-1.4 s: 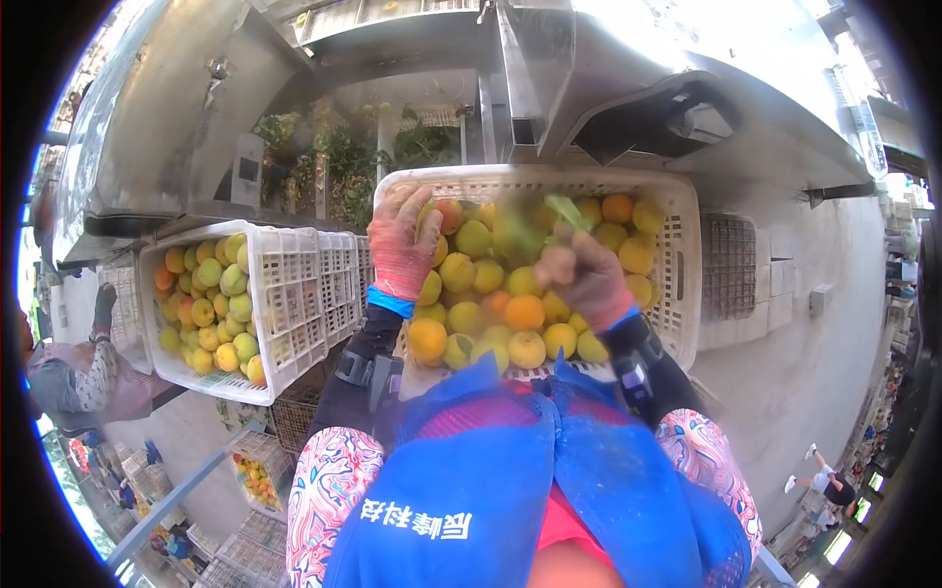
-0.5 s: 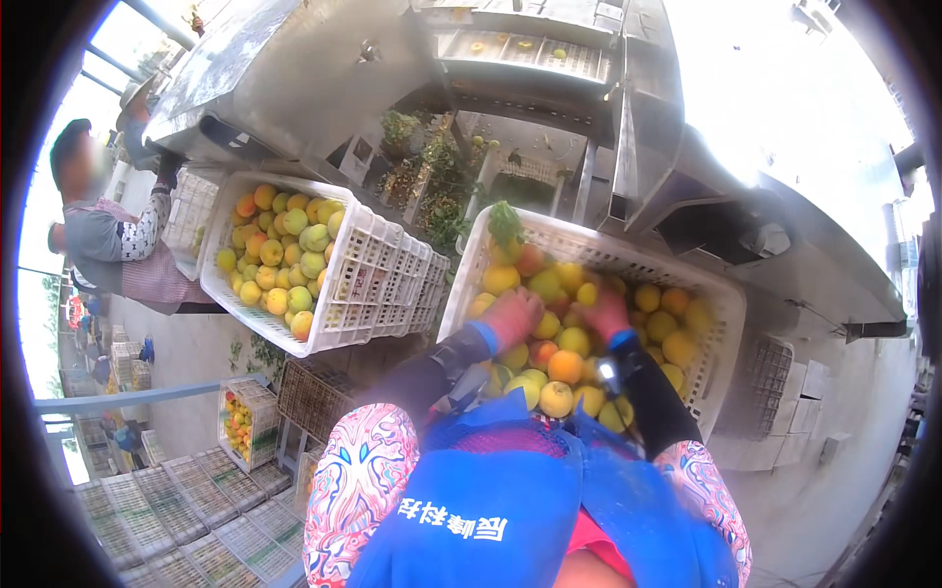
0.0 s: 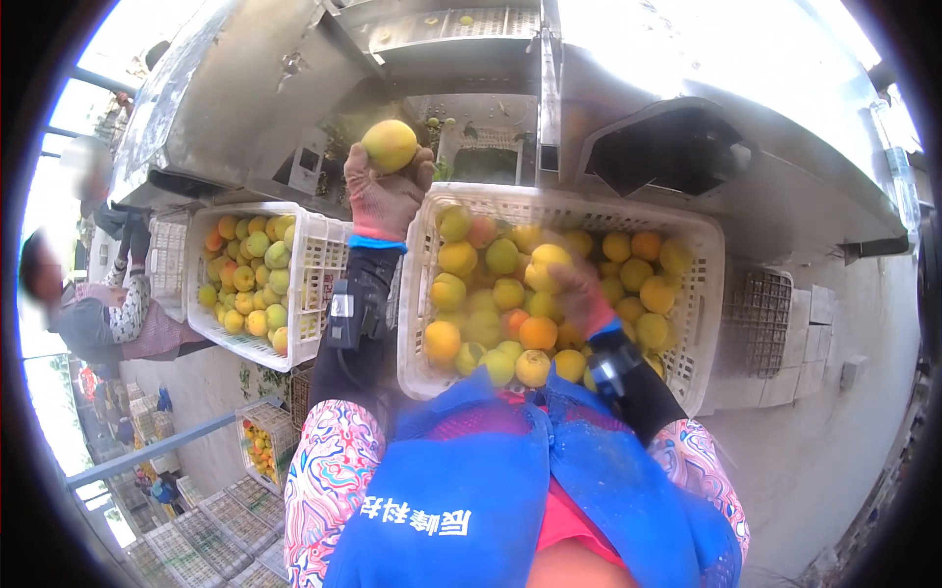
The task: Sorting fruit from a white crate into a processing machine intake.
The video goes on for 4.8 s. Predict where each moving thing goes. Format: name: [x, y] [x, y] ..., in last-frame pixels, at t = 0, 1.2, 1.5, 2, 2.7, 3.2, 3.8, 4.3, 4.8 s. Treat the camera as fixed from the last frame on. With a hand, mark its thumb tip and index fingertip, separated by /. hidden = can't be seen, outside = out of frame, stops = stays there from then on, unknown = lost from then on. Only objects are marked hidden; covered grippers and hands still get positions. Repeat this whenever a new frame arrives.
yellow-green peach: [389, 146] [542, 221] [575, 212] hidden hidden hidden hidden hidden hidden
orange peach: [539, 332] [539, 332] [539, 332] [519, 311] [489, 281] [532, 244] [551, 224] [557, 234] [582, 226]
yellow peach: hidden hidden hidden hidden [552, 272] [577, 262] hidden hidden hidden
left hand: [354, 146]/[403, 138] [511, 202]/[540, 189] [542, 206]/[570, 192] [537, 350]/[569, 339] [471, 271]/[500, 264] [490, 223]/[556, 228] [510, 207]/[552, 209] [520, 210]/[570, 211] [546, 204]/[590, 204]
right hand: [552, 265]/[543, 241] [609, 152]/[671, 119] [552, 237]/[610, 179] [635, 134]/[660, 121] [550, 276]/[552, 264] [558, 284]/[599, 225] [629, 134]/[663, 115] [547, 274]/[593, 201] [556, 256]/[624, 196]

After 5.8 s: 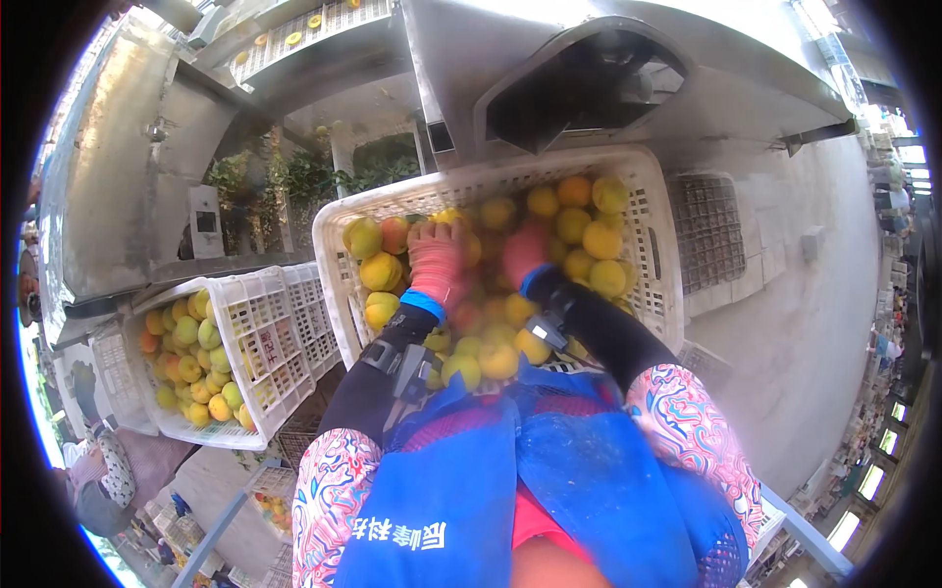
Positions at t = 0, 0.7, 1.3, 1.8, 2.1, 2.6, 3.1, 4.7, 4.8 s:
yellow-green peach: [445, 222] [434, 247] [429, 264] [434, 255] [433, 246] [439, 230] [447, 212] hidden hidden
yellow peach: hidden hidden hidden [468, 246] [490, 231] [518, 133] hidden hidden hidden
left hand: [464, 262]/[457, 228] [419, 253]/[459, 229] [403, 262]/[435, 244] [398, 258]/[444, 230] [376, 262]/[447, 214] [390, 238]/[453, 196] [402, 214]/[449, 186] [524, 216]/[535, 192] [523, 217]/[535, 191]
right hand: [505, 253]/[516, 237] [476, 240]/[484, 224] [484, 229]/[497, 209] [473, 277]/[466, 228] [468, 268]/[498, 189] [514, 164]/[533, 98] [488, 180]/[507, 117] [582, 217]/[589, 194] [583, 219]/[588, 195]

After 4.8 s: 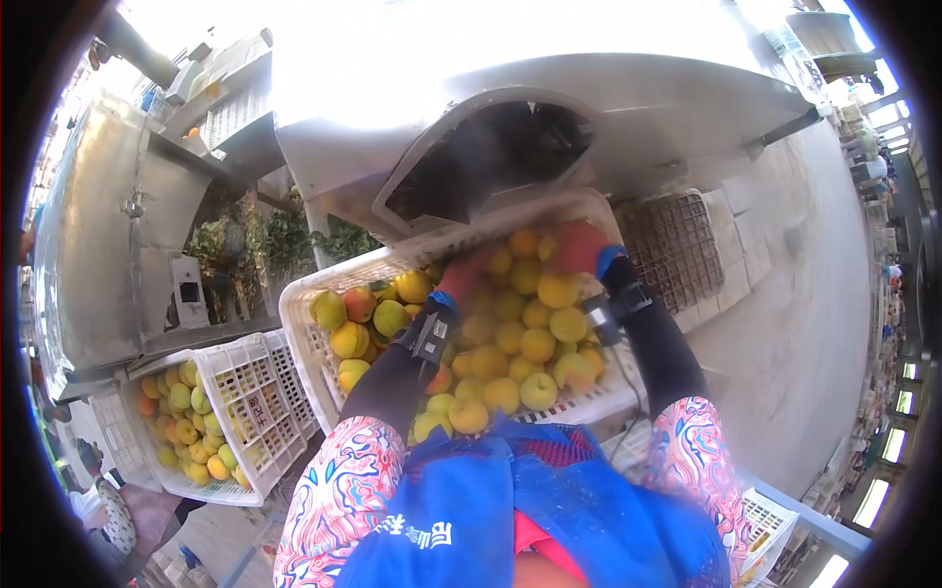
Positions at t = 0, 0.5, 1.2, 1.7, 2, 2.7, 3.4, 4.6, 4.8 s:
yellow peach: [548, 245] [510, 261] [466, 240] hidden hidden hidden hidden hidden hidden
yellow peach: hidden [478, 255] [404, 277] [407, 260] [439, 249] hidden hidden hidden hidden
orange peach: [524, 241] [524, 241] [524, 241] [524, 241] hidden hidden [473, 285] hidden hidden
yellow peach: hidden hidden hidden hidden hidden hidden [426, 312] [416, 288] [412, 278]
left hand: [488, 270]/[498, 243] [492, 279]/[494, 257] [417, 295]/[414, 256] [375, 274]/[422, 246] [403, 279]/[449, 265] [465, 302]/[455, 281] [399, 317]/[445, 272] [376, 278]/[417, 258] [368, 269]/[423, 243]
right hand: [546, 267]/[550, 241] [515, 290]/[508, 226] [446, 271]/[492, 183] [414, 267]/[438, 208] [435, 280]/[451, 205] [511, 255]/[537, 230] [464, 323]/[490, 242] [444, 158]/[482, 114] [456, 272]/[481, 201]

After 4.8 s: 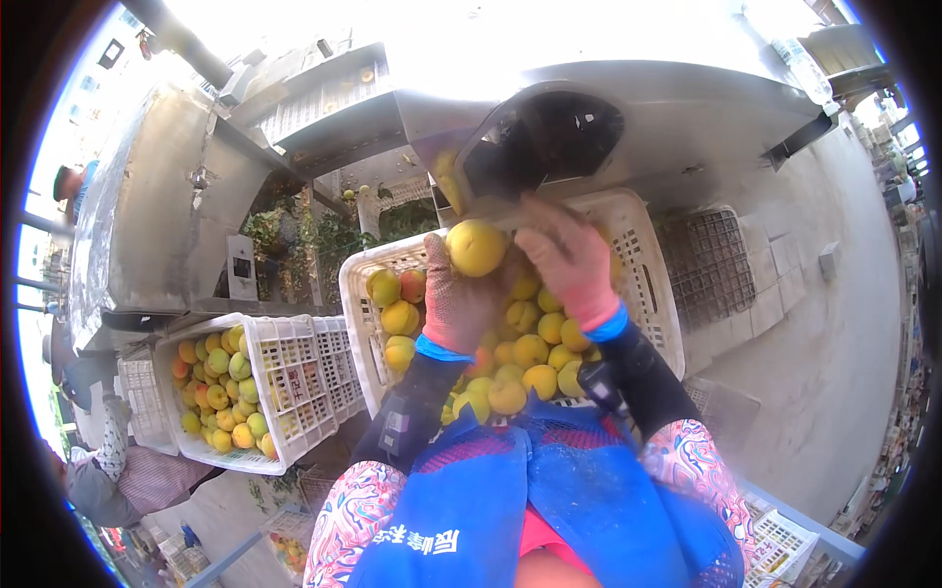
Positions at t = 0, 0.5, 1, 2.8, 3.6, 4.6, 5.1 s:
yellow peach: [475, 247] [523, 226] [517, 138] hidden hidden hidden hidden
yellow-green peach: hidden hidden hidden [480, 255] [511, 225] hidden hidden
left hand: [438, 234]/[488, 219] [494, 234]/[506, 209] [500, 286]/[497, 271] [422, 245]/[495, 226] [466, 215]/[512, 203] [564, 305]/[544, 299] [509, 262]/[537, 254]
right hand: [517, 238]/[541, 181] [502, 258]/[543, 192] [498, 165]/[529, 124] [496, 179]/[530, 135] [497, 259]/[531, 184] [597, 323]/[580, 293] [538, 294]/[542, 243]

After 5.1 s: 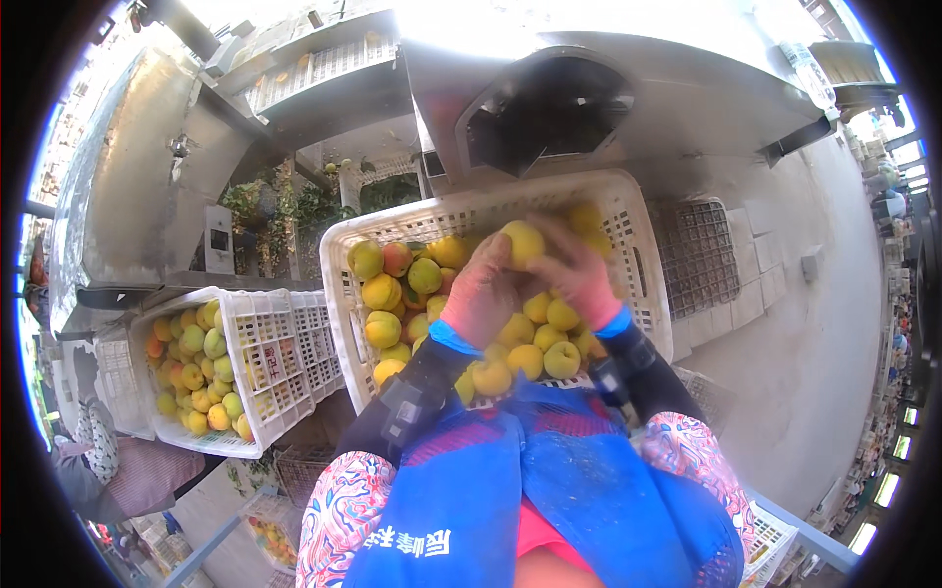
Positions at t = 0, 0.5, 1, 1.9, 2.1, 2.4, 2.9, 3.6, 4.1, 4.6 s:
yellow peach: [521, 243] [512, 182] hidden hidden hidden hidden hidden hidden hidden hidden
yellow-green peach: hidden hidden hidden [515, 232] [508, 221] [513, 165] hidden hidden hidden hidden
yellow-orange peach: hidden hidden hidden [463, 244] [460, 239] [457, 240] [473, 220] hidden hidden hidden
left hand: [500, 237]/[528, 230] [502, 236]/[501, 219] [511, 307]/[507, 291] [428, 246]/[488, 213] [423, 240]/[485, 212] [436, 250]/[467, 223] [457, 219]/[477, 207] [491, 268]/[489, 254] [517, 304]/[517, 282] [430, 244]/[490, 230]
right hand: [529, 271]/[535, 218] [498, 201]/[538, 143] [566, 272]/[551, 252] [511, 266]/[534, 200] [499, 244]/[527, 174] [508, 187]/[531, 131] [488, 231]/[491, 171] [503, 120]/[517, 86] [523, 290]/[527, 261] [517, 276]/[516, 224]

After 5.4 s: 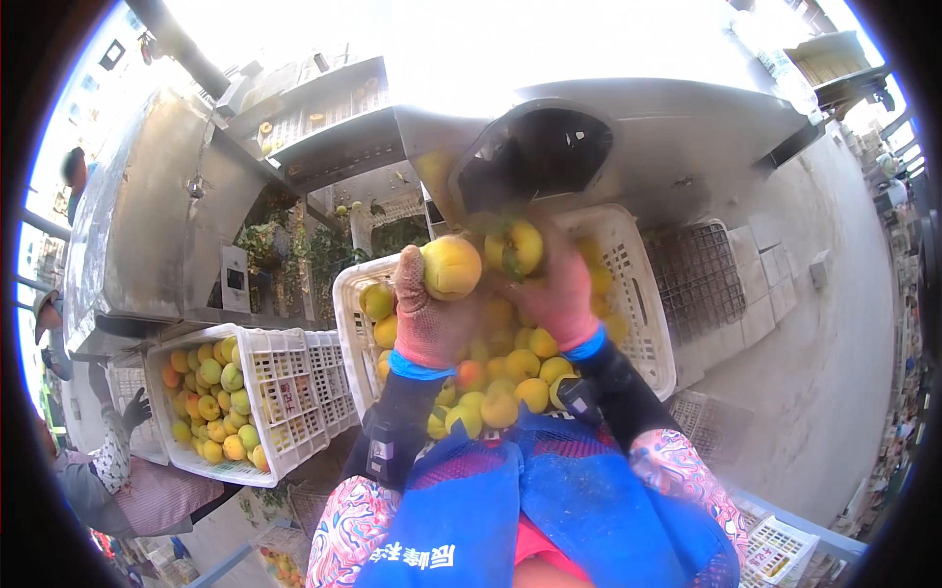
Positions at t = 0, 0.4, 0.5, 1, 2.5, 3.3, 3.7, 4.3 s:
green peach: [514, 247] [513, 178] hidden hidden hidden hidden hidden hidden
yellow-orange peach: [450, 268] [452, 272] [461, 264] [495, 236] hidden hidden hidden hidden
red-orange peach: hidden hidden hidden hidden hidden [513, 283] [513, 285] [505, 201]
green leaf: hidden hidden hidden hidden hidden [557, 211] [515, 314] [516, 229]
left hand: [396, 250]/[466, 236] [408, 260]/[454, 246] [412, 253]/[456, 241] [448, 247]/[476, 255] [517, 305]/[517, 289] [512, 291]/[522, 275] [477, 293]/[493, 257] [466, 312]/[464, 298]
right hand: [497, 275]/[524, 208] [492, 196]/[527, 161] [490, 180]/[521, 146] [483, 265]/[513, 196] [503, 234]/[519, 180] [534, 232]/[533, 204] [497, 313]/[533, 251] [500, 227]/[520, 173]

